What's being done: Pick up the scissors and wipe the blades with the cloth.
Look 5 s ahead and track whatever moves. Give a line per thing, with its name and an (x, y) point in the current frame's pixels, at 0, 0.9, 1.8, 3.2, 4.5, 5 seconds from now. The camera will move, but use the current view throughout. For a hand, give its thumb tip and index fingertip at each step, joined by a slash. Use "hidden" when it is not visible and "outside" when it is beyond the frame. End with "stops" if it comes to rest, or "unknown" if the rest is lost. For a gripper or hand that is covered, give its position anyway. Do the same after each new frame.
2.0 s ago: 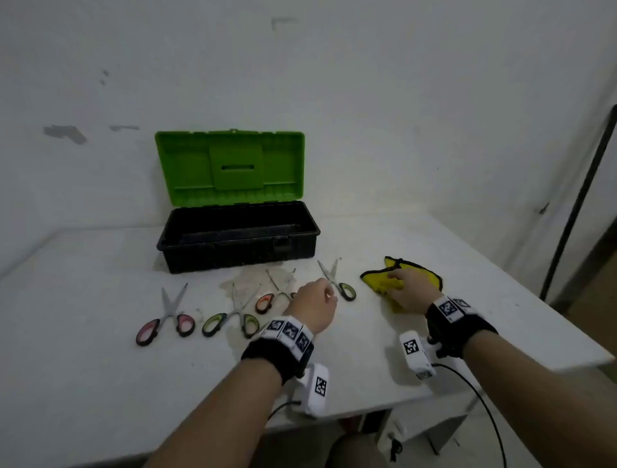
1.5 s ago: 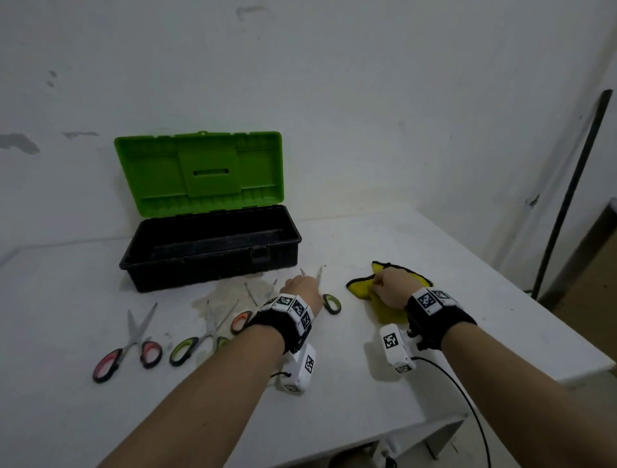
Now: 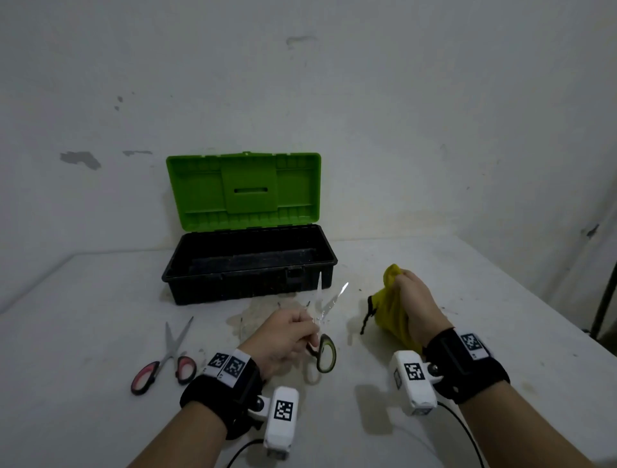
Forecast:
green-and-black-handled scissors: (319, 326) (318, 323) (328, 327) (333, 327) (329, 331) (330, 338)
yellow cloth with black trim: (390, 309) (370, 337) (353, 330) (354, 339) (385, 330) (379, 340)
left hand: (315, 330)/(312, 332) (316, 326)/(322, 334) (330, 329)/(321, 337) (337, 325)/(330, 336) (334, 329)/(330, 344) (337, 339)/(323, 354)
right hand: (389, 285)/(394, 290) (363, 307)/(356, 306) (354, 313)/(354, 307) (347, 319)/(351, 318) (377, 285)/(381, 290) (370, 296)/(376, 302)

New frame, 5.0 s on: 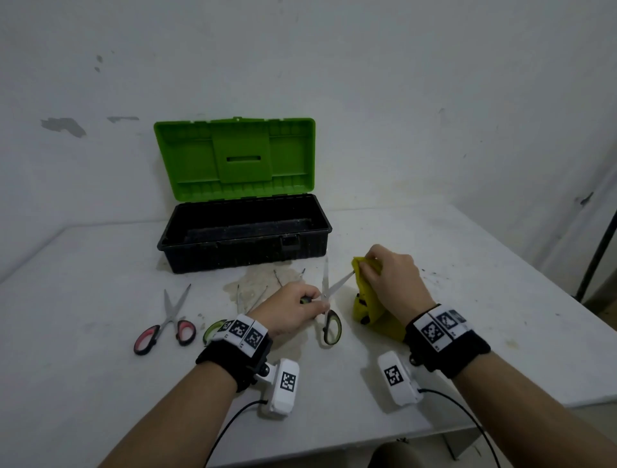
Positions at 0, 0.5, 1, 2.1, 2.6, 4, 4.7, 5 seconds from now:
green-and-black-handled scissors: (324, 300) (326, 297) (325, 298) (324, 279) (311, 275) (318, 280) stops
yellow cloth with black trim: (371, 302) (344, 312) (379, 303) (357, 306) (350, 308) (355, 303) (343, 303) (374, 300)
left hand: (330, 302)/(317, 315) (331, 301)/(323, 311) (329, 299)/(317, 311) (319, 266)/(322, 269) (309, 263)/(318, 268) (305, 258)/(312, 274) (308, 262)/(312, 276) (303, 260)/(309, 275)
right hand: (363, 261)/(369, 266) (335, 286)/(345, 290) (377, 260)/(379, 265) (347, 273)/(349, 271) (341, 280)/(343, 275) (352, 266)/(347, 261) (338, 278)/(331, 272) (375, 248)/(369, 244)

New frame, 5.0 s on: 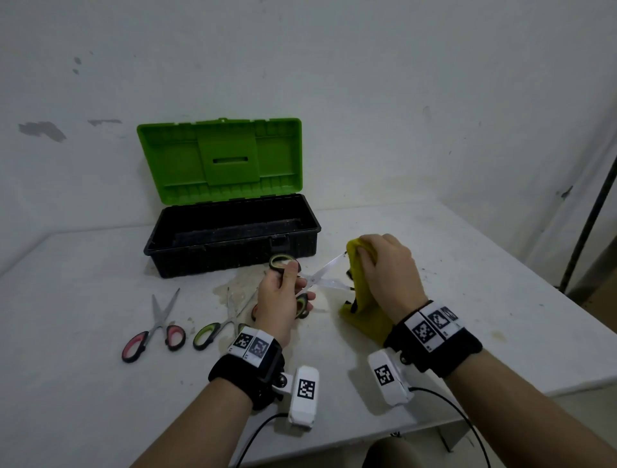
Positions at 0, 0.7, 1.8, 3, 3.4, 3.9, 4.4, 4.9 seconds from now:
yellow cloth with black trim: (363, 297) (358, 297) (339, 306) (330, 311) (331, 311) (330, 325) (344, 314) (363, 306)
left hand: (292, 260)/(299, 275) (296, 259)/(303, 274) (300, 260)/(310, 275) (301, 263)/(318, 274) (301, 265)/(320, 281) (296, 262)/(318, 277) (293, 262)/(312, 276) (295, 265)/(314, 283)
right hand: (363, 246)/(358, 242) (356, 251)/(352, 246) (334, 271)/(333, 271) (322, 281)/(321, 282) (323, 279)/(323, 282) (318, 297)/(317, 298) (336, 278)/(339, 278) (357, 256)/(358, 259)

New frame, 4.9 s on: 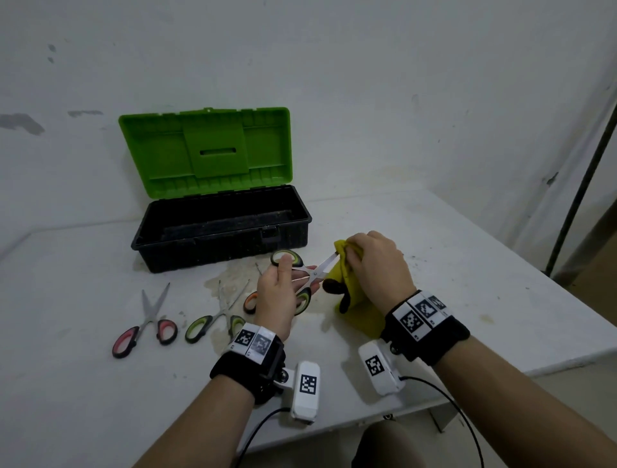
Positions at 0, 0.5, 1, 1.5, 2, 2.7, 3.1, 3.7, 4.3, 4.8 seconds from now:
green-and-black-handled scissors: (309, 274) (304, 277) (306, 277) (306, 285) (307, 287) (316, 288) (313, 282) stops
yellow cloth with black trim: (354, 294) (361, 293) (364, 293) (361, 303) (348, 308) (350, 323) (343, 323) (350, 321) (351, 329) (350, 323)
left hand: (285, 255)/(305, 273) (272, 246)/(309, 281) (307, 275)/(304, 281) (301, 288)/(302, 291) (301, 283)/(303, 292) (311, 285)/(311, 296) (310, 284)/(310, 294) (308, 282)/(310, 291) (311, 286)/(310, 297) (307, 286)/(306, 295)
right hand: (347, 245)/(348, 248) (353, 242)/(349, 237) (361, 248)/(356, 249) (356, 261)/(350, 256) (347, 268)/(335, 251) (327, 288)/(321, 279) (322, 286)/(317, 281) (322, 281)/(319, 275) (321, 287)/(319, 283) (324, 285)/(321, 277)

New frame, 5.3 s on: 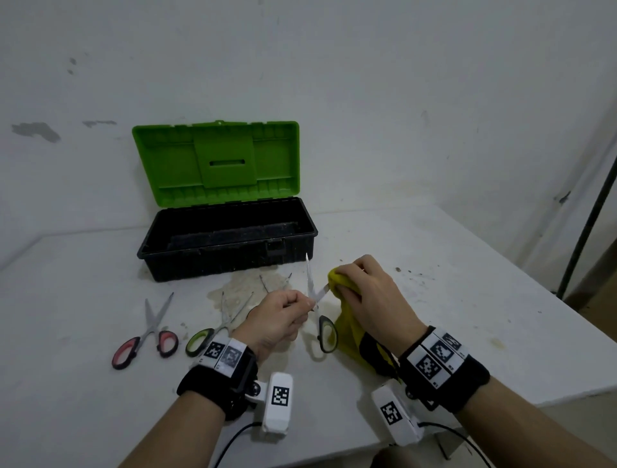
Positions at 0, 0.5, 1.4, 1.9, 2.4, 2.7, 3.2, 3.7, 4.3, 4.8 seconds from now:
green-and-black-handled scissors: (315, 304) (308, 302) (318, 302) (314, 307) (314, 296) (295, 286) (296, 286) (305, 291) (299, 287) (289, 285)
yellow cloth with black trim: (354, 329) (349, 321) (352, 330) (359, 325) (356, 333) (351, 337) (328, 322) (341, 312) (345, 306) (328, 317)
left hand: (310, 301)/(311, 312) (304, 301)/(303, 311) (314, 300)/(313, 311) (305, 310)/(309, 307) (311, 292)/(305, 287) (295, 272)/(302, 286) (287, 267)/(297, 284) (293, 275)/(303, 291) (287, 272)/(295, 289) (280, 268)/(287, 285)
right hand: (337, 284)/(335, 277) (334, 278)/(332, 272) (336, 285)/(333, 281) (347, 280)/(343, 273) (343, 287)/(341, 285) (332, 290)/(329, 285) (309, 292)/(311, 279) (340, 265)/(341, 260) (346, 263)/(345, 259) (320, 267)/(319, 262)

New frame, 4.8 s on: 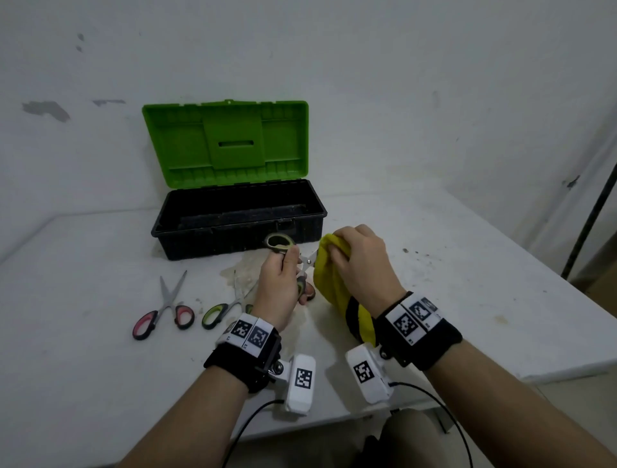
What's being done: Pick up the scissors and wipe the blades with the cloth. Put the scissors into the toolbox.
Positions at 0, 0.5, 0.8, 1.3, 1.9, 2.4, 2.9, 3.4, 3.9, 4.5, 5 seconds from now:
green-and-black-handled scissors: (302, 262) (305, 265) (308, 263) (310, 266) (299, 265) (304, 263) (308, 265) (305, 266) (292, 254) (304, 250) (323, 241)
yellow cloth with black trim: (339, 291) (340, 303) (348, 291) (351, 288) (337, 310) (340, 317) (345, 299) (343, 305) (363, 302) (370, 304) (368, 310)
left hand: (293, 245)/(300, 261) (299, 248)/(306, 265) (298, 248)/(305, 264) (295, 248)/(304, 266) (283, 244)/(302, 260) (292, 246)/(311, 259) (290, 246)/(304, 264) (292, 248)/(309, 262) (268, 240)/(286, 257) (276, 238)/(297, 250) (298, 240)/(303, 244)
right hand: (332, 244)/(331, 239) (328, 252)/(326, 248) (345, 244)/(345, 239) (349, 241)/(346, 236) (317, 270)/(314, 265) (318, 275)/(313, 267) (337, 252)/(337, 249) (328, 255)/(330, 256) (367, 256)/(370, 260) (359, 259)/(362, 262) (329, 261)/(332, 276)

